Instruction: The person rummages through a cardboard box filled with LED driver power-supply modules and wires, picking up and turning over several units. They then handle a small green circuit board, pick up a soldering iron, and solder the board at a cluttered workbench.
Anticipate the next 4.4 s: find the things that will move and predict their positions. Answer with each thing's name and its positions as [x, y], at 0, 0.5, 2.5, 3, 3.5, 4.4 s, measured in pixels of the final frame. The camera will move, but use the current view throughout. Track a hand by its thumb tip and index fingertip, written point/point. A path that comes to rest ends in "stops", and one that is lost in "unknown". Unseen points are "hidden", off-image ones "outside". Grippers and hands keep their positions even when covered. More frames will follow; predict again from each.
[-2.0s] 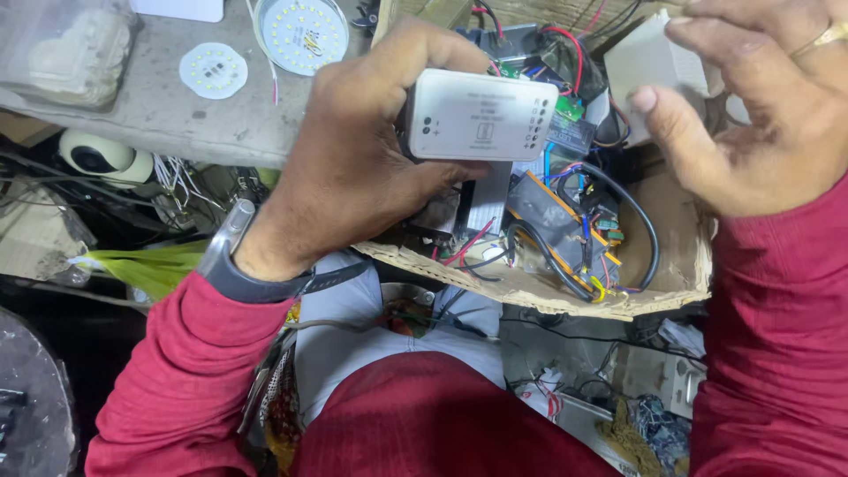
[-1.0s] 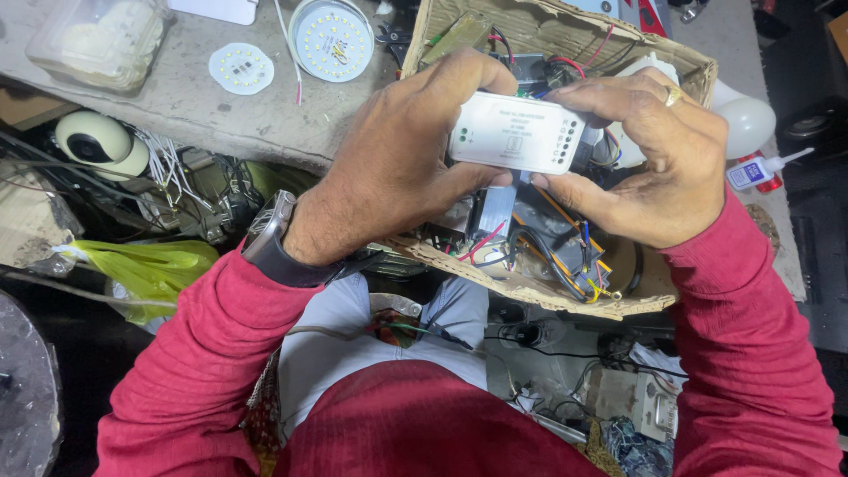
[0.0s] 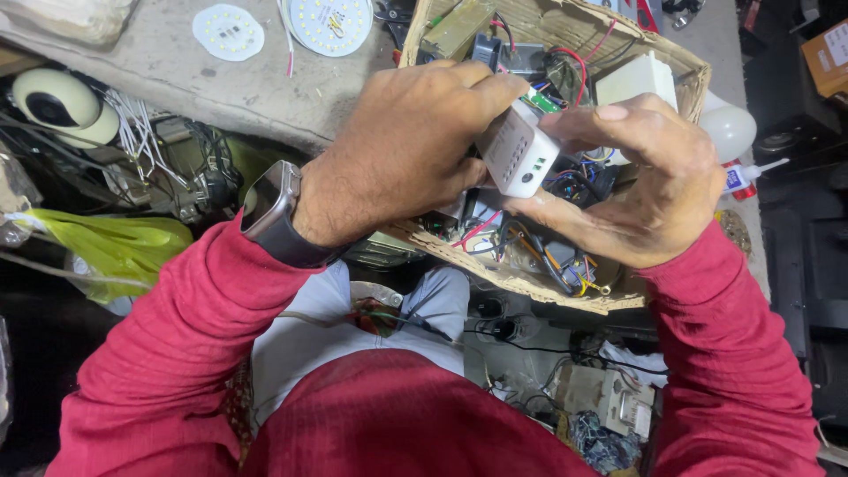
white rounded LED controller: [517, 150] [664, 196] [625, 248] stops
silver ribbed driver with red and black leads: [480, 212] [480, 212] [466, 126] [448, 124] [431, 122] [455, 143]
gold ribbed LED driver: [550, 252] [550, 252] [550, 252] [568, 230] [582, 214] [571, 237]
left hand: [478, 168]/[516, 91] [465, 112]/[443, 132] [454, 169]/[440, 123] unknown
right hand: [512, 200]/[604, 99] [668, 221]/[662, 172] [604, 237]/[607, 194] [458, 204]/[468, 166] [552, 210]/[557, 186] [543, 209]/[551, 190]

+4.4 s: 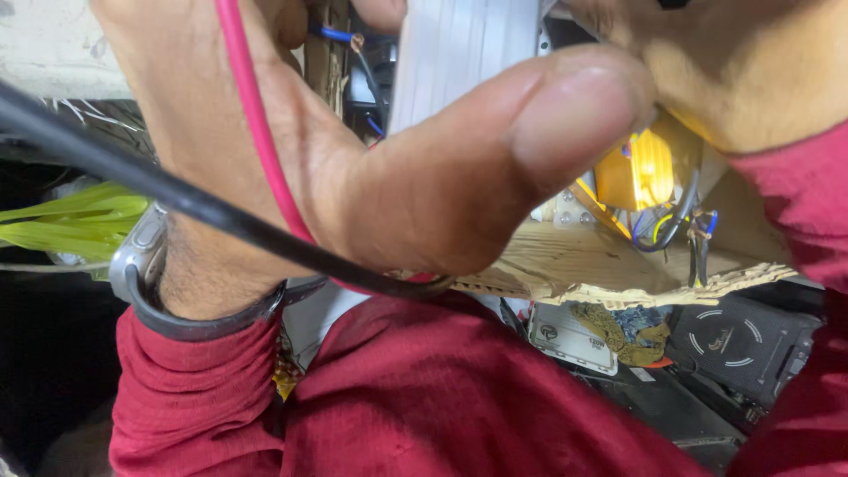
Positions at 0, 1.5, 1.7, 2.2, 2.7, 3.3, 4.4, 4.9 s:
silver ribbed driver with red and black leads: [466, 60] hidden [459, 112] [466, 108] [487, 125] [452, 214] stops
gold ribbed LED driver: [643, 162] hidden [695, 152] [726, 154] [569, 238] stops
blue ribbed LED driver: hidden hidden [633, 87] [633, 87] [633, 87] [633, 87] [633, 87] [616, 106]
long metal driver with olive resin face: outside outside outside outside outside [741, 7] hidden [567, 100]
right hand: [600, 119]/[611, 81] [611, 227]/[619, 183] [667, 214]/[666, 166] [718, 244]/[731, 133] [489, 411]/[479, 332] [606, 437]/[648, 404] [764, 43]/outside [780, 115]/outside

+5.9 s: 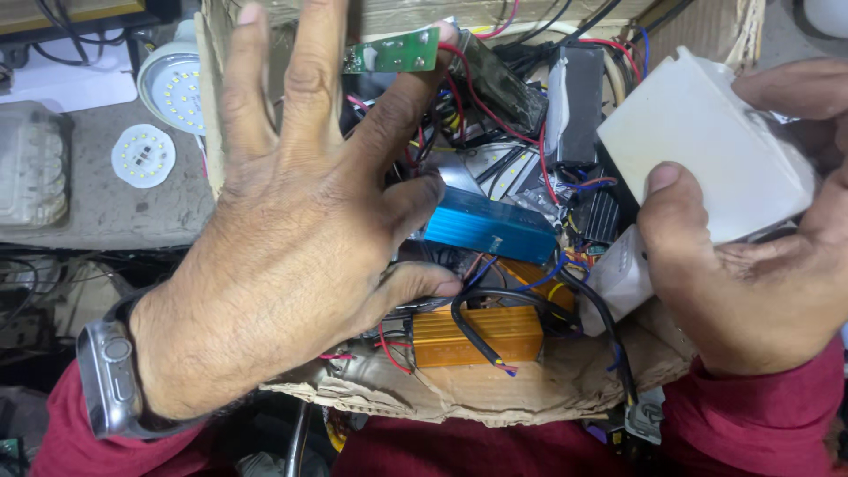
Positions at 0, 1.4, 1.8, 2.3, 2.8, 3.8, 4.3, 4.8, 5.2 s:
cream square LED driver case: [702, 148] [671, 144] [669, 142] [669, 137] [660, 131] [580, 169] stops
dark resin-potted driver module: [501, 86] [409, 28] [401, 30] [325, 35] hidden hidden hidden hidden hidden
long green circuit strip: [395, 53] hidden hidden outside stops
small green circuit board: hidden hidden hidden hidden [478, 95] [596, 104] [584, 91] [589, 75] [577, 84]
left hand: [438, 300]/[419, 207] [365, 65]/outside [387, 83]/[377, 28] [477, 77]/[462, 79] [444, 65]/[421, 39] [494, 158]/[500, 118] [530, 93]/outside [517, 106]/outside [499, 72]/outside
right hand: [674, 179]/[732, 126] [667, 183]/[722, 146] [669, 173]/[728, 138] [668, 172]/[728, 132] [654, 155]/[728, 116] [592, 148]/[639, 7] [622, 108]/outside [645, 70]/outside [643, 79]/outside

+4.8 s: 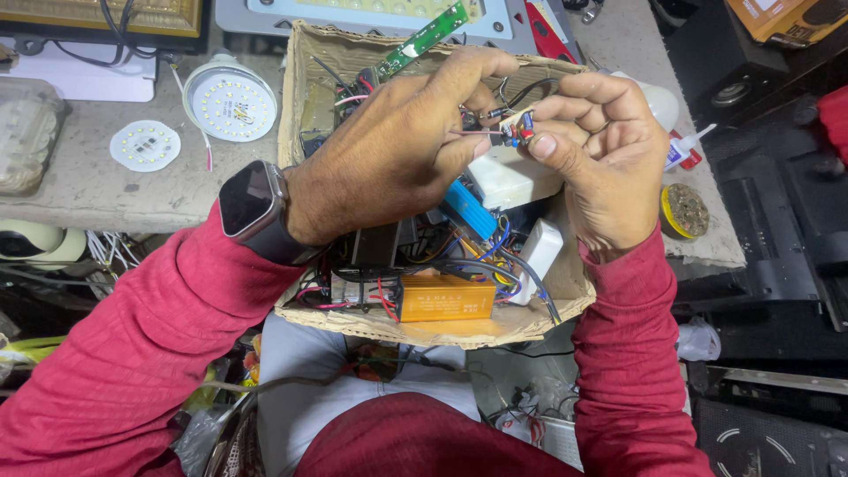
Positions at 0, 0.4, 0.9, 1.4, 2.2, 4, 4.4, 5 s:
cream square LED driver case: [514, 176] [514, 176] [514, 176] [514, 176] [514, 176] hidden [489, 137] [475, 100]
small green circuit board: [515, 130] [509, 134] [503, 138] [508, 143] [566, 112] hidden hidden hidden
left hand: [481, 140]/[500, 64] [471, 123]/[494, 67] [475, 116]/[491, 65] [474, 148]/[488, 125] [452, 94]/[471, 68] [459, 154]/[425, 140] [459, 185]/[467, 104] [454, 173]/[483, 20]
right hand: [537, 138]/[569, 83] [536, 143]/[568, 88] [528, 154]/[554, 102] [523, 161]/[549, 126] [557, 133]/[589, 97] [546, 142]/[562, 122] [491, 194]/[531, 87] [474, 182]/[505, 57]

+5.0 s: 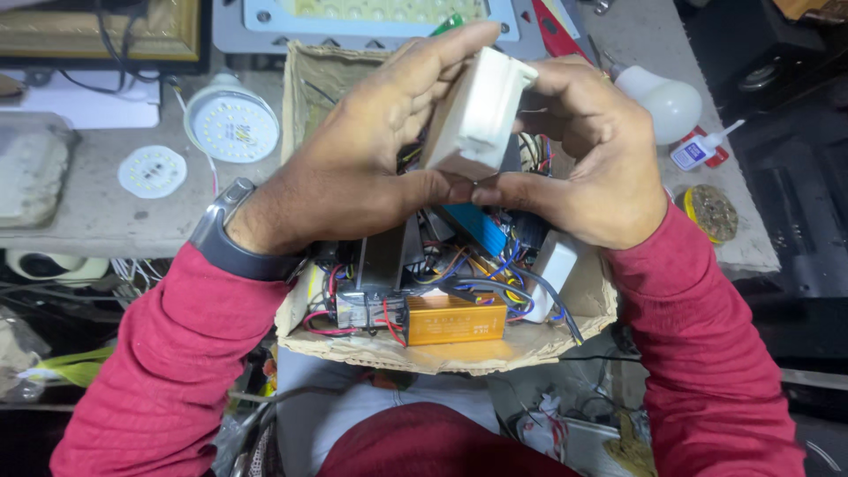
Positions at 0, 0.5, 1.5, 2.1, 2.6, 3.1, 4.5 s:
cream square LED driver case: [477, 113] [441, 83] [523, 139] [486, 126] [481, 113] [513, 77] [479, 114]
LED bulb with exposed diodes: [231, 122] [231, 122] [231, 122] [231, 122] [231, 122] [224, 104] [156, 83]
left hand: [456, 192]/[482, 28] [433, 163]/[433, 27] [475, 160]/[470, 100] [468, 151]/[487, 70] [471, 159]/[458, 15] [254, 105]/[190, 45] [198, 110]/[140, 53]
right hand: [480, 198]/[509, 65] [448, 166]/[501, 23] [532, 160]/[556, 157] [503, 148]/[538, 73] [493, 160]/[523, 55] [509, 118]/[535, 58] [528, 86]/[504, 73]

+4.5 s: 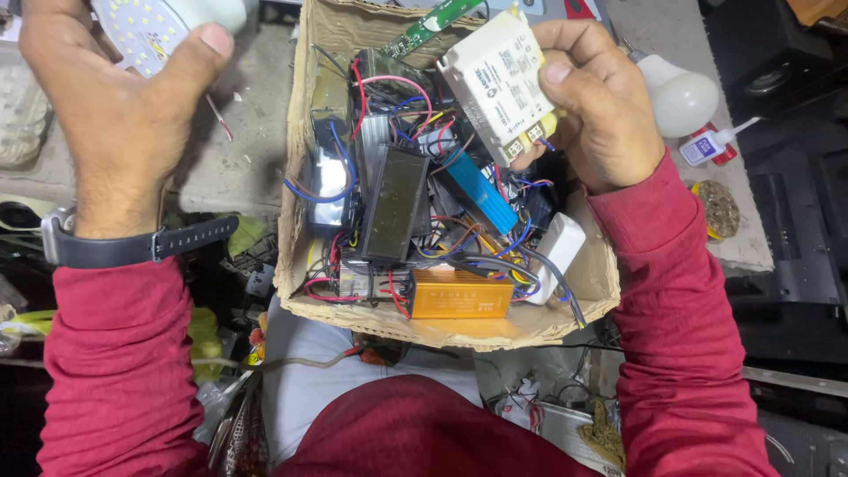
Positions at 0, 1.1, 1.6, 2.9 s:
cream square LED driver case: [501, 86] [536, 47] [530, 73] [699, 84]
LED bulb with exposed diodes: [159, 24] [435, 75] [432, 91] hidden
left hand: [203, 58]/outside [470, 90]/outside [445, 98]/[472, 15] [159, 28]/outside
right hand: [555, 60]/[529, 46] [573, 76]/[578, 12] [584, 78]/[556, 27] [744, 100]/[754, 25]

